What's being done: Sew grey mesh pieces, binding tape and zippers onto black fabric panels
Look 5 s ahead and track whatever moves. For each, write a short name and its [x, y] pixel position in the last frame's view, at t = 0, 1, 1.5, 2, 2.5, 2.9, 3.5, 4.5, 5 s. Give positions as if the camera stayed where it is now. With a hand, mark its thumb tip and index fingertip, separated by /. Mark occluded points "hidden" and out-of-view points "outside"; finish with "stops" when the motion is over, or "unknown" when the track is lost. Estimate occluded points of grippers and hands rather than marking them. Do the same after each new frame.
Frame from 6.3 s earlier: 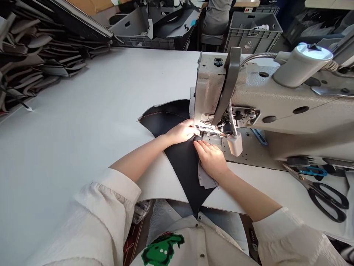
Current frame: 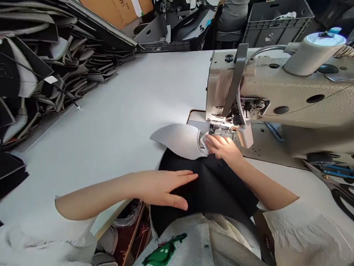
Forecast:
black fabric panel with grey mesh piece: [202, 181] [199, 188] [199, 188] [201, 188] [202, 174] [205, 170] [207, 176] [208, 164] [206, 159]
white binding tape: [210, 146] [209, 149] [210, 149] [208, 150] [213, 143] [216, 139] [215, 140] [214, 137] [213, 135]
left hand: [184, 195]/[197, 169] [201, 150]/[202, 140] [201, 150]/[202, 140] [201, 150]/[204, 141] [207, 142]/[210, 134] [206, 139]/[210, 131] [205, 152]/[211, 144] [199, 144]/[211, 140] [202, 137]/[210, 136]
right hand: [209, 149]/[204, 141] [213, 153]/[207, 140] [214, 151]/[207, 139] [215, 150]/[205, 143] [219, 146]/[211, 137] [221, 141]/[215, 134] [219, 149]/[213, 139] [219, 136]/[219, 142] [220, 139]/[212, 136]

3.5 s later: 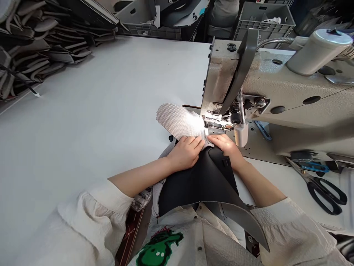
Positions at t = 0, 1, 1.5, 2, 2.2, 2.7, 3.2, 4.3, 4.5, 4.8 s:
black fabric panel with grey mesh piece: [199, 176] [200, 164] [198, 158] [203, 149] [201, 150] [196, 146] [169, 190] stops
white binding tape: [207, 138] [207, 137] [206, 136] [257, 192] [257, 193] [241, 193] [221, 186] [222, 173] [229, 173] [235, 171]
black-handled scissors: [314, 183] [314, 183] [314, 183] [314, 183] [314, 183] [314, 183] [314, 183] [234, 169] [229, 168] [231, 162]
left hand: [197, 152]/[204, 142] [191, 142]/[203, 138] [194, 135]/[203, 134] [196, 129]/[204, 130] [195, 131]/[203, 131] [189, 127]/[196, 127] [166, 171]/[166, 160] [193, 154]/[192, 155] [193, 157]/[192, 156] [192, 155]/[192, 153]
right hand: [212, 148]/[205, 138] [212, 135]/[211, 140] [212, 138]/[204, 134] [214, 141]/[205, 131] [213, 143]/[202, 131] [212, 138]/[208, 131] [197, 164]/[191, 159] [239, 179]/[231, 161] [218, 176]/[215, 159] [220, 170]/[218, 156]

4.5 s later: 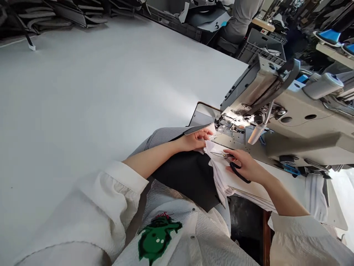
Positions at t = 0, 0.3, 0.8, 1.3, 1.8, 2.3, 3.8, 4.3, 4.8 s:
black fabric panel with grey mesh piece: [188, 171] [187, 171] [188, 171] [186, 173] [186, 165] [187, 159] hidden hidden [167, 155]
white binding tape: [220, 171] [224, 170] [224, 170] [217, 171] [205, 154] [192, 133] [311, 198] [311, 198] hidden
black-handled scissors: [232, 162] [232, 157] [231, 159] [229, 163] [277, 177] [226, 157] [289, 178] stops
right hand: [226, 166]/[223, 152] [227, 161]/[225, 150] [225, 162]/[221, 148] [230, 163]/[222, 154] [274, 180]/[275, 170] [228, 163]/[225, 152] unknown

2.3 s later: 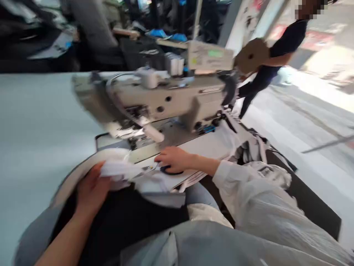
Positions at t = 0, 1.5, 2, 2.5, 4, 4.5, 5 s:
black fabric panel with grey mesh piece: [119, 214] hidden hidden [77, 248] outside [6, 232] [102, 184]
white binding tape: [124, 172] [230, 139] [230, 139] hidden hidden hidden hidden
black-handled scissors: [163, 168] [209, 143] stops

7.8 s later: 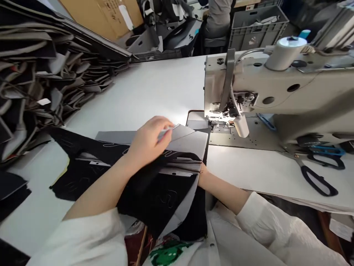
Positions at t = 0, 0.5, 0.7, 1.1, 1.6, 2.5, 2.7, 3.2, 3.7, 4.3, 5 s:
black fabric panel with grey mesh piece: hidden [197, 220] [197, 219] [199, 219] [201, 213] [206, 213] [206, 214] [209, 213] [212, 212] [207, 217] [206, 204]
black embroidered panel with orange zipper: [138, 174] [145, 160] [145, 158] [149, 156] [151, 150] [157, 149] [156, 150] [157, 151] [160, 151] [158, 155] [161, 146]
left hand: [168, 136]/[175, 132] [191, 151]/[195, 142] [189, 145]/[197, 136] [201, 143]/[203, 133] [200, 144]/[205, 131] [207, 140]/[211, 130] [207, 141]/[210, 131] [208, 139]/[211, 128] [211, 136]/[212, 128] [200, 151]/[204, 146] [207, 138]/[210, 139]

